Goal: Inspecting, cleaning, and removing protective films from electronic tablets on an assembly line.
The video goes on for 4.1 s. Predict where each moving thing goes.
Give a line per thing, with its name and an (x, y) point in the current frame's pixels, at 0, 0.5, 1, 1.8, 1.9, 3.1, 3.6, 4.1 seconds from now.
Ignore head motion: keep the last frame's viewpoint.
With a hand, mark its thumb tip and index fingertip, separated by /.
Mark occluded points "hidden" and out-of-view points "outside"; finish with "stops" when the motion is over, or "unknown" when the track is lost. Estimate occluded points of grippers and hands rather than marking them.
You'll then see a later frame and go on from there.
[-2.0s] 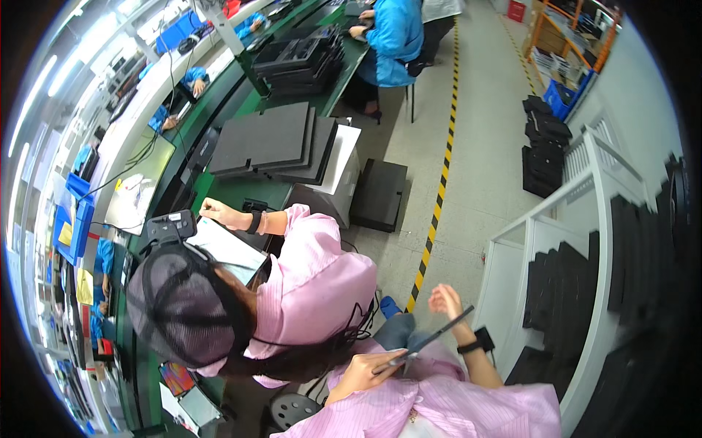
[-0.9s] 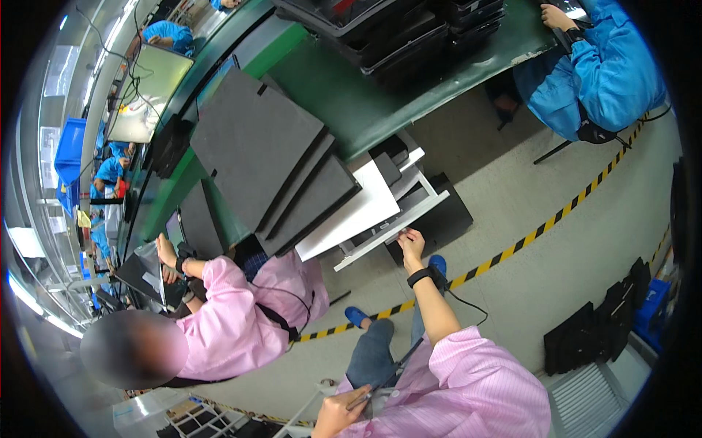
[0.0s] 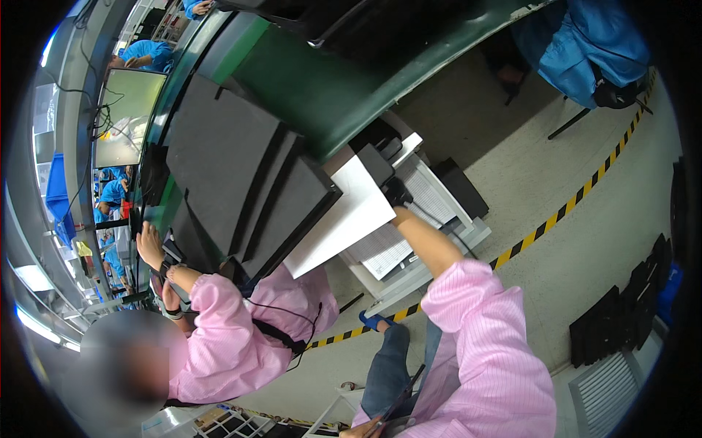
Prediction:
dark tablet with tape tab: (397, 401) (396, 402) (405, 411) (341, 410) (341, 408) (324, 416) (254, 428) (205, 405)
yellow sheet of small stickers: hidden hidden (416, 183) (456, 290) (458, 291) (391, 340) (268, 399) (215, 385)
left hand: (382, 426)/(375, 422) (379, 430)/(377, 423) outside/(380, 427) (338, 431)/(336, 426) (336, 431)/(335, 426) (323, 436)/(325, 430) outside (206, 408)/(215, 414)
right hand: (364, 198)/(362, 190) (378, 198)/(378, 197) (447, 189)/(447, 187) (446, 276)/(437, 283) (443, 276)/(434, 283) (367, 347)/(380, 348) (248, 396)/(259, 393) (195, 366)/(204, 371)

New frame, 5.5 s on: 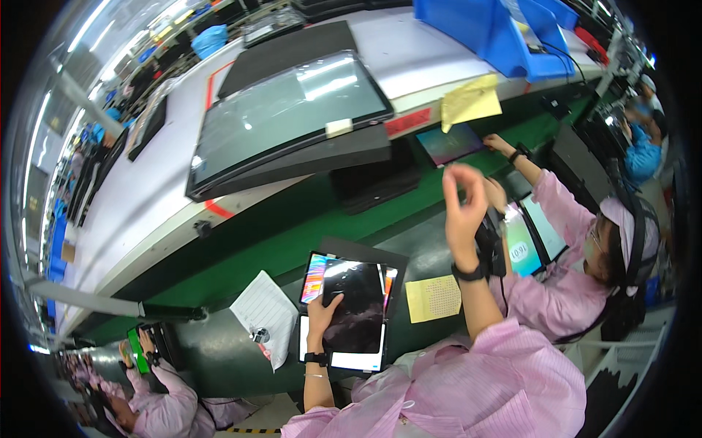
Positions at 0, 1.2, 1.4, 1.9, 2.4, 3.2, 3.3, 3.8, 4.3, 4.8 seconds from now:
yellow sheet of small stickers: (433, 298) (433, 298) (433, 298) (433, 298) (433, 298) (433, 298) (433, 298) (433, 298) (425, 302) (444, 285)
crumpled yellow backing sheet: (469, 102) (478, 97) (474, 95) (479, 96) (483, 93) (460, 256) (436, 278) (392, 327) (412, 153) (434, 76)
left hand: (342, 298)/(333, 294) (338, 307)/(331, 308) (338, 306)/(332, 307) (339, 306)/(333, 307) (338, 306)/(333, 306) (343, 306)/(320, 300) (342, 309)/(320, 302) (387, 328)/(385, 327) (417, 169)/(388, 123) (418, 61)/(409, 31)
right hand: (448, 180)/(453, 176) (492, 89)/(491, 84) (494, 83)/(493, 78) (496, 91)/(492, 80) (494, 93)/(491, 86) (464, 254)/(463, 248) (447, 279)/(449, 272) (430, 306)/(431, 300) (436, 300)/(438, 297) (455, 276)/(457, 270)

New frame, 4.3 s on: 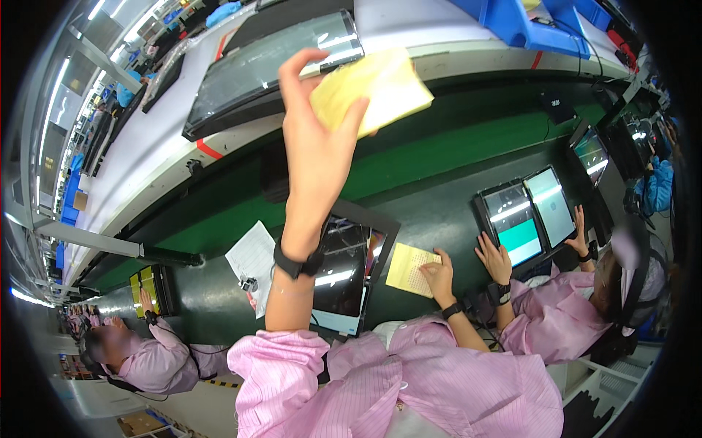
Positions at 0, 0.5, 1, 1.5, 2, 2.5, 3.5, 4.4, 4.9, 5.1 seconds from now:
dark tablet with tape tab: (340, 268) (340, 268) (340, 268) (340, 268) (344, 257) (348, 269) (357, 245) (371, 259) (365, 264) (365, 264)
yellow sheet of small stickers: (414, 269) (427, 249) (445, 86) (460, 75) (443, 78) stops
crumpled yellow backing sheet: (373, 91) (416, 27) (395, 28) stops
left hand: (378, 106)/(346, 61) (401, 13)/outside (433, 108)/(448, 79) (429, 103)/(444, 63) (328, 239)/(324, 228) (329, 283)/(322, 291) (321, 335)/(331, 296) (326, 298)/(345, 283) (349, 299)/(342, 280) (350, 300)/(341, 281)
right hand: (425, 270)/(428, 266) (441, 242)/(444, 236) (471, 75)/(474, 66) (467, 62)/(472, 51) (428, 188)/(430, 191) (369, 261)/(374, 264) (395, 223)/(399, 213) (395, 239)/(395, 241) (482, 96)/(486, 88) (475, 70)/(478, 61)

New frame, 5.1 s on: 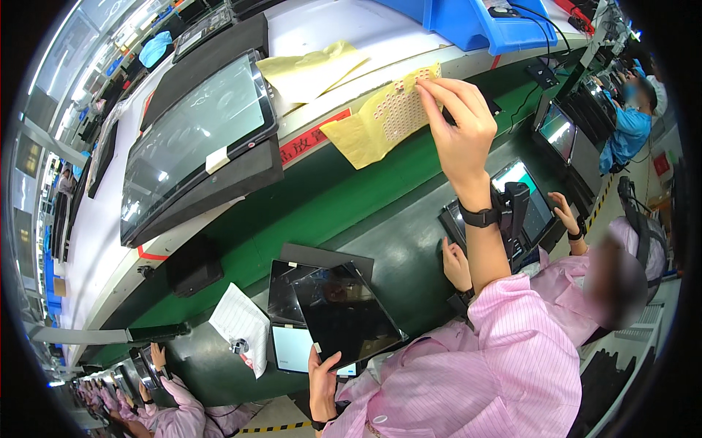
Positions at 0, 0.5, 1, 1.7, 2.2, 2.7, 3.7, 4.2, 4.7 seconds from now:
dark tablet with tape tab: (346, 314) (345, 315) (346, 313) (310, 320) (321, 345) (327, 353) (355, 362) (183, 41) (204, 59)
left hand: (340, 355)/(326, 337) (342, 356)/(328, 338) (341, 354)/(330, 338) (303, 351)/(291, 348) (328, 386)/(306, 381) (349, 407)/(346, 414) (326, 405)/(258, 430) (248, 383)/(237, 360) (278, 365)/(274, 357)
right hand: (426, 96)/(428, 85) (427, 91)/(429, 78) (423, 85)/(429, 79) (356, 281)/(350, 280) (336, 373)/(326, 372) (347, 382)/(341, 381) (400, 316)/(382, 276) outside (230, 14)/(233, 13)

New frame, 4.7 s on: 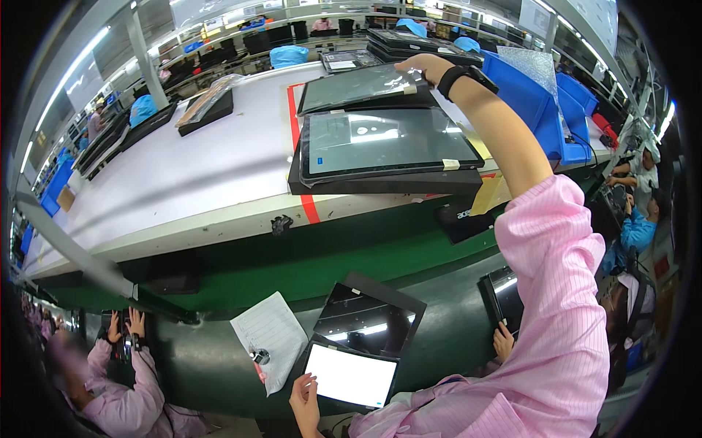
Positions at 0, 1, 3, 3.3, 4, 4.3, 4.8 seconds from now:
left hand: (315, 382)/(310, 375) (336, 367)/(337, 359) (345, 382)/(344, 372) unknown
right hand: (402, 67)/(400, 66) (489, 172)/(485, 160) (484, 172)/(482, 162) (482, 171)/(480, 159) (490, 169)/(485, 156) (498, 138)/(496, 155) (533, 184)/(518, 194)

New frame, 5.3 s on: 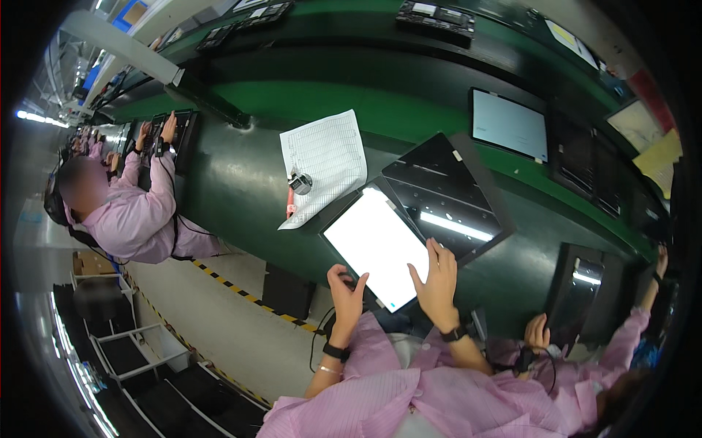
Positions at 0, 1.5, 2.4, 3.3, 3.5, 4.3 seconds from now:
tablet with tape tab: (378, 247) (390, 264) stops
tablet with pale blue screen: (509, 125) (484, 95) (511, 172) (466, 219) (364, 247) (235, 194)
dark gray foam pad: (285, 291) (285, 291) (284, 280) (226, 316) (223, 305) (227, 271)
left hand: (366, 277)/(345, 269) (297, 315)/(303, 324) (309, 303)/(309, 309) (261, 356)/(260, 345) (272, 331)/(262, 327) (256, 276)/(258, 266)
right hand: (413, 266)/(430, 241) (504, 127)/(504, 105) (566, 202)/(567, 187) (510, 287)/(497, 269) (407, 302)/(394, 286) (225, 226)/(230, 215)

